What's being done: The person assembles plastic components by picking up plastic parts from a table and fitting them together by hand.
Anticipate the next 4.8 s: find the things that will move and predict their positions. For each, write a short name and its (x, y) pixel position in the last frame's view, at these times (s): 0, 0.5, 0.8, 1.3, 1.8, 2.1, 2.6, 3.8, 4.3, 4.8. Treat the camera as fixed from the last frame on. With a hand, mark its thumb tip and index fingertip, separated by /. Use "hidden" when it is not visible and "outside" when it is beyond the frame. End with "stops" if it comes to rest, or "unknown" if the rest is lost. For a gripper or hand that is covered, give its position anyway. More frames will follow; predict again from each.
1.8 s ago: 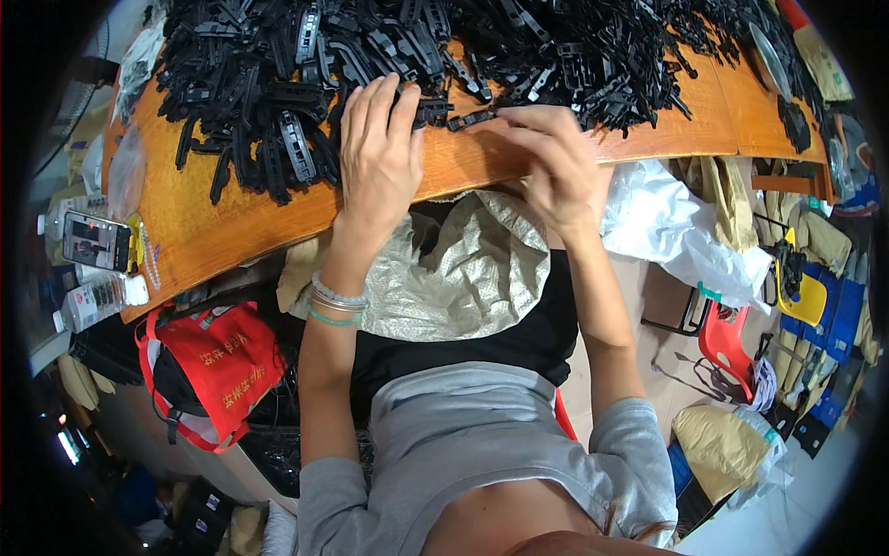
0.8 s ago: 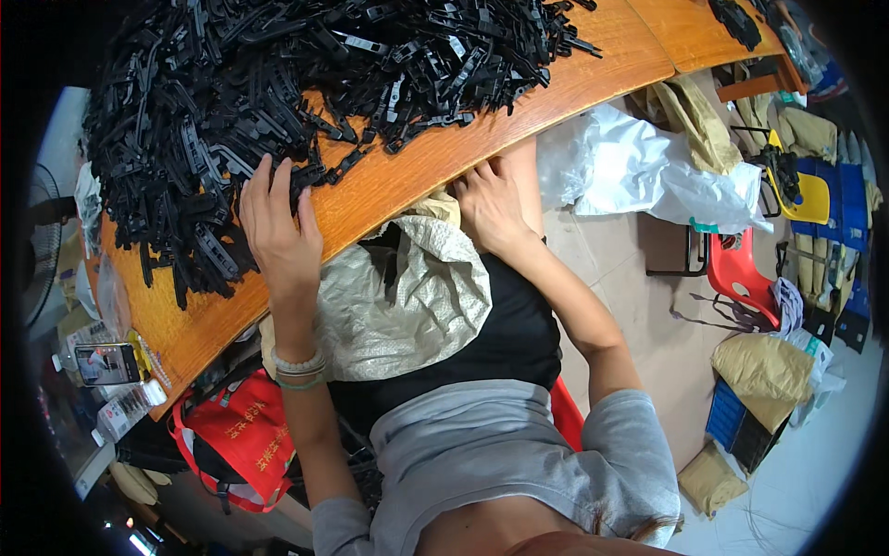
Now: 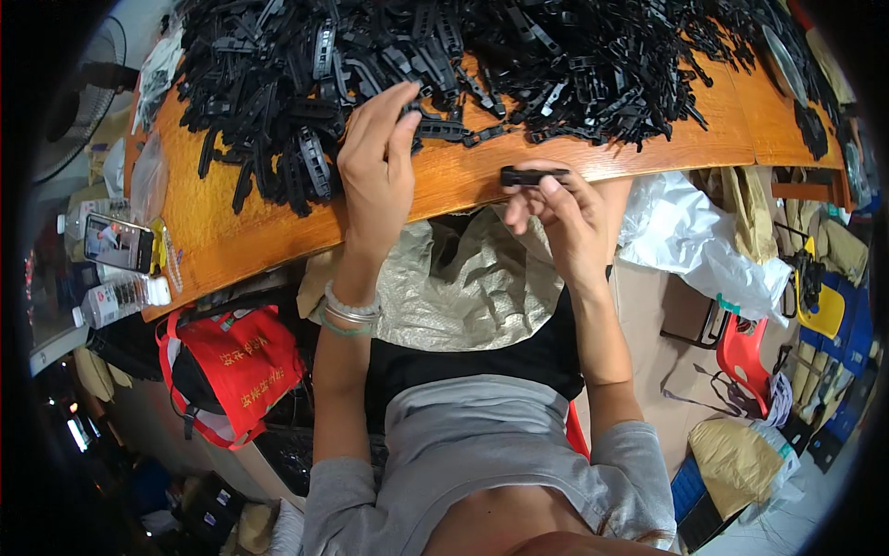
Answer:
small black plastic lever: (533, 177) (473, 191) (453, 218) (463, 237) (467, 234) hidden hidden hidden hidden hidden
curved black plastic housing: (413, 103) (388, 173) (443, 198) (448, 224) (450, 229) hidden hidden hidden hidden hidden
small black plastic lever: (488, 135) (488, 135) (488, 135) (488, 135) (488, 135) (488, 135) (480, 157) (464, 220) (464, 228) (474, 221)
curved black plastic housing: hidden hidden (388, 166) (388, 166) (388, 166) (388, 166) (414, 169) (456, 197) (460, 204) (461, 208)
left hand: (407, 111)/(411, 86) (397, 168)/(405, 143) (438, 190)/(443, 192) (449, 246)/(443, 202) (452, 252)/(446, 210) (426, 228)/(423, 203) (414, 181)/(403, 170) (431, 187)/(463, 172) (451, 206)/(471, 190) (469, 234)/(468, 191)
right hand: (544, 179)/(520, 162) (482, 195)/(472, 176) (461, 224)/(458, 208) (462, 232)/(466, 179) (458, 245)/(461, 208) (474, 223)/(476, 198) (493, 167)/(488, 153) (469, 228)/(470, 215) (475, 234)/(479, 219) (480, 227)/(486, 209)

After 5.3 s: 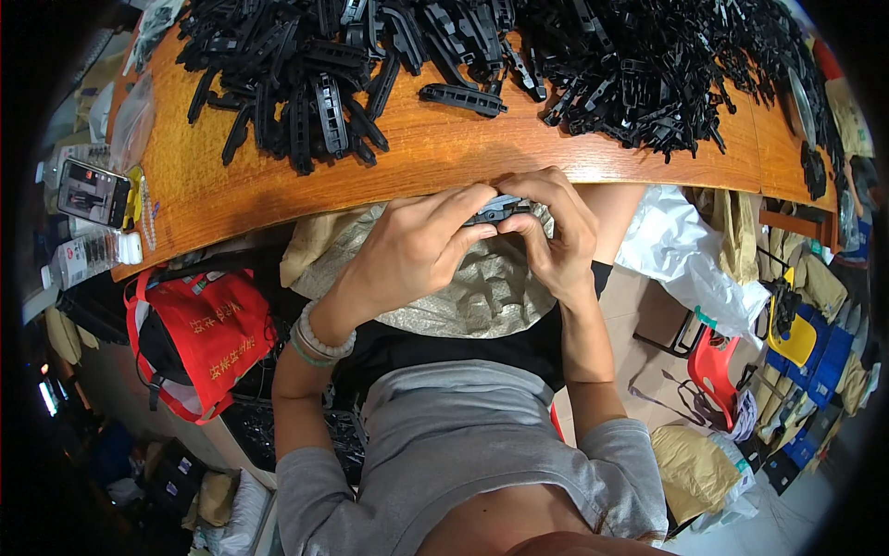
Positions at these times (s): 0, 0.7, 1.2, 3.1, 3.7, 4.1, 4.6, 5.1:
curved black plastic housing: (463, 99) (463, 99) (456, 121) hidden hidden hidden hidden hidden
curved black plastic housing: hidden hidden hidden hidden (435, 107) (442, 122) (494, 154) (492, 202)
small black plastic lever: hidden hidden hidden hidden (533, 74) (504, 122) (523, 161) (522, 202)
left hand: (485, 233)/(490, 189) (485, 211)/(488, 184) (440, 131)/(454, 105) (458, 82)/(436, 83) (427, 94)/(428, 109) (434, 131)/(429, 130) (483, 164)/(498, 138) (495, 233)/(493, 184)
right hand: (494, 220)/(509, 183) (508, 228)/(508, 198) (508, 114)/(505, 94) (509, 132)/(503, 116) (539, 78)/(535, 68) (525, 118)/(511, 103) (517, 169)/(518, 157) (522, 197)/(523, 187)

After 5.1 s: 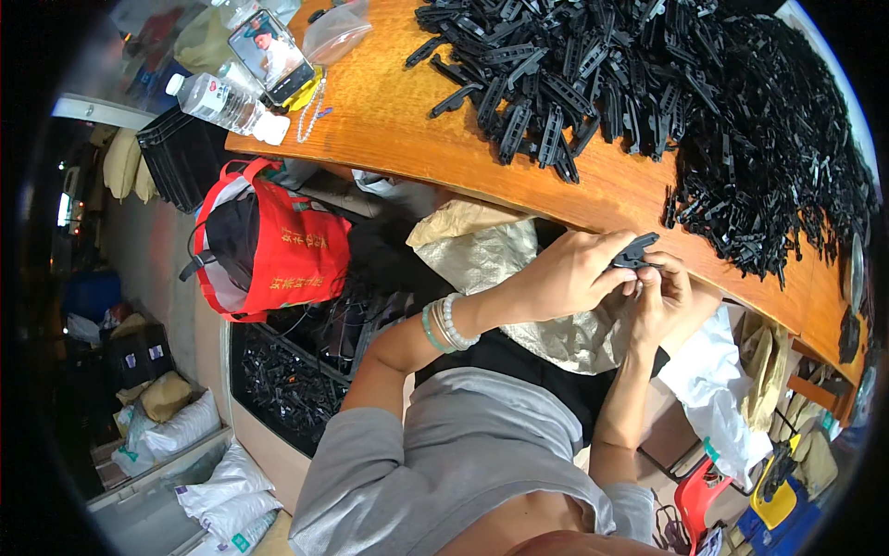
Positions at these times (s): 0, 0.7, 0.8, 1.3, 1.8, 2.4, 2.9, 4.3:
curved black plastic housing: (632, 252) (604, 276) (609, 277) (613, 287) hidden hidden hidden hidden
small black plastic lever: (642, 265) (615, 291) (616, 294) (624, 297) hidden hidden hidden hidden
small black plastic lever: (670, 207) (670, 207) (670, 207) (670, 207) (671, 205) (649, 198) (658, 225) (620, 267)
curved black plastic housing: hidden hidden hidden hidden hidden hidden (605, 173) (602, 264)
left hand: (626, 274)/(637, 240) (595, 293)/(612, 263) (597, 294)/(617, 262) (610, 300)/(628, 271) (531, 152)/(508, 97) (578, 176)/(621, 156) (591, 180)/(600, 172) (600, 276)/(615, 246)
right hand: (643, 262)/(646, 255) (610, 287)/(628, 274) (614, 285)/(643, 263) (612, 294)/(628, 275) (674, 246)/(674, 220) (647, 216)/(652, 199) (655, 243)/(662, 229) (608, 273)/(623, 252)

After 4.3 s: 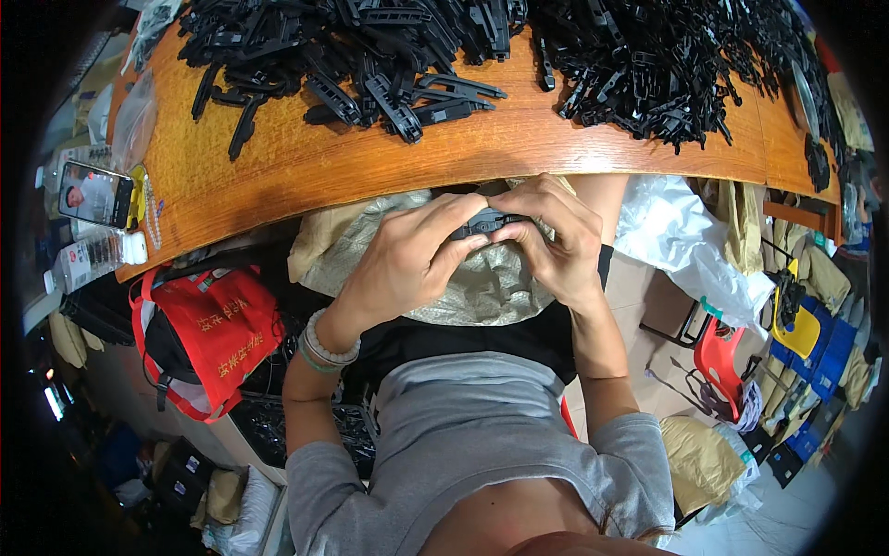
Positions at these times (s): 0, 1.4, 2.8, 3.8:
curved black plastic housing: hidden (415, 114) (476, 197) hidden
small black plastic lever: hidden (501, 142) (501, 201) hidden
left hand: (483, 236)/(485, 196) (415, 133)/(400, 120) (481, 215)/(481, 173) (412, 149)/(399, 145)
right hand: (494, 225)/(498, 197) (502, 150)/(499, 131) (490, 206)/(501, 171) (564, 72)/(566, 64)

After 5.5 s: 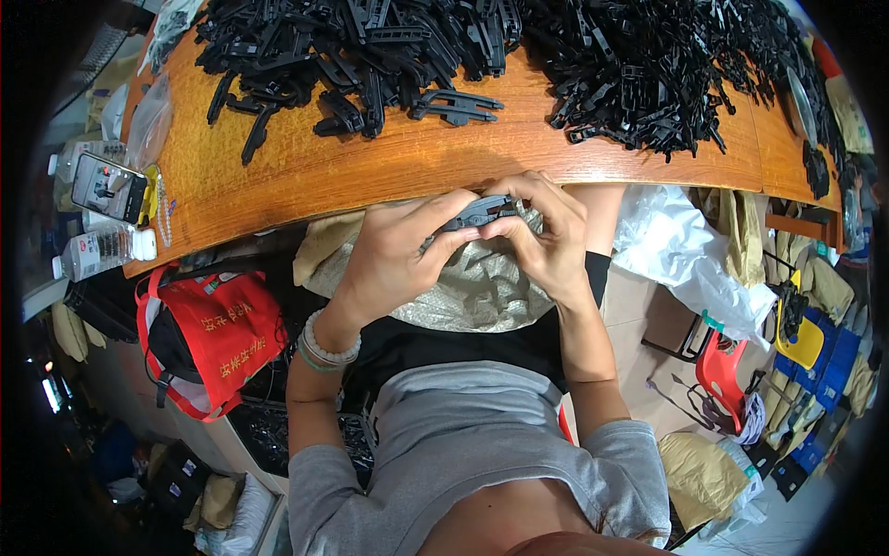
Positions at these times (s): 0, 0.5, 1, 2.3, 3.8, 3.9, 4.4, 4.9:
curved black plastic housing: (469, 214) (452, 237) hidden hidden hidden hidden hidden hidden
small black plastic lever: (495, 215) (460, 244) hidden hidden hidden hidden hidden hidden
curved black plastic housing: (456, 113) (456, 113) (459, 127) (490, 202) hidden hidden hidden hidden
small black plastic lever: hidden hidden (528, 119) (511, 206) hidden hidden hidden hidden
curved black plastic housing: (463, 99) (463, 99) (463, 99) (463, 99) (474, 168) (481, 175) (476, 199) (495, 200)
small black plastic lever: hidden hidden hidden hidden (481, 202) (492, 195) (495, 210) (508, 209)
left hand: (469, 233)/(473, 193) (456, 185)/(464, 160) (446, 139)/(449, 130) (486, 225)/(493, 185) (467, 166)/(478, 155) (472, 178)/(479, 169) (484, 221)/(482, 176) (490, 231)/(488, 190)
right hand: (477, 227)/(490, 191) (547, 174)/(546, 154) (541, 126)/(537, 110) (500, 214)/(510, 181) (491, 213)/(486, 190) (498, 200)/(502, 180) (499, 203)/(514, 162) (501, 214)/(507, 180)

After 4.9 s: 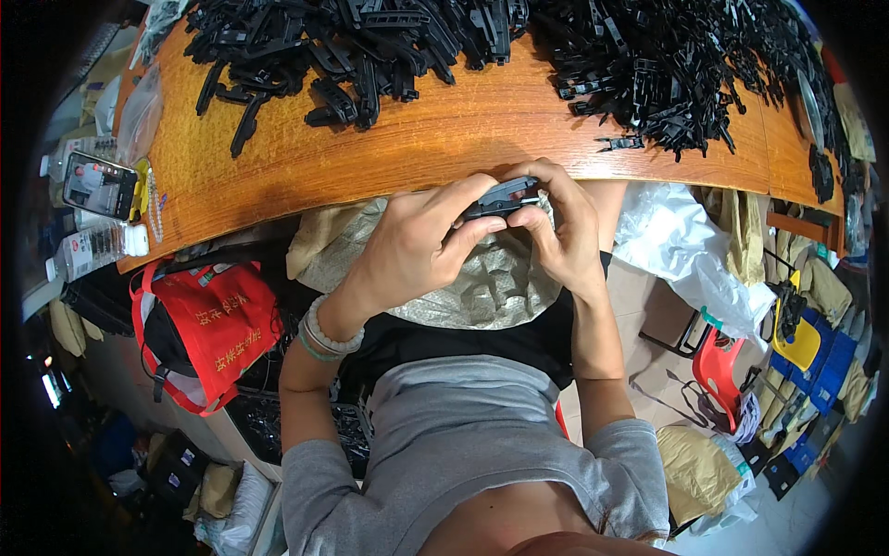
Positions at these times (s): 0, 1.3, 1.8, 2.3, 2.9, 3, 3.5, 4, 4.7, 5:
small black plastic lever: (620, 142) (538, 141) (507, 143) (450, 199) (483, 196) (484, 196) (498, 211) (503, 209) hidden hidden
curved black plastic housing: (335, 100) (341, 108) (322, 109) (455, 164) (466, 182) (468, 182) (475, 198) (479, 206) hidden hidden
left hand: (491, 228)/(490, 185) (351, 111)/(338, 101) (342, 98)/(320, 78) (422, 166)/(431, 153) (476, 211)/(463, 163) (475, 211)/(465, 159) (477, 217)/(470, 175) (478, 234)/(474, 198) (385, 122)/(375, 103) (370, 120)/(352, 109)
right hand: (503, 210)/(510, 175) (548, 156)/(549, 137) (512, 152)/(520, 129) (478, 206)/(473, 182) (502, 197)/(500, 179) (503, 197)/(504, 179) (495, 200)/(501, 163) (497, 213)/(504, 182) (582, 132)/(571, 104) (553, 120)/(549, 98)

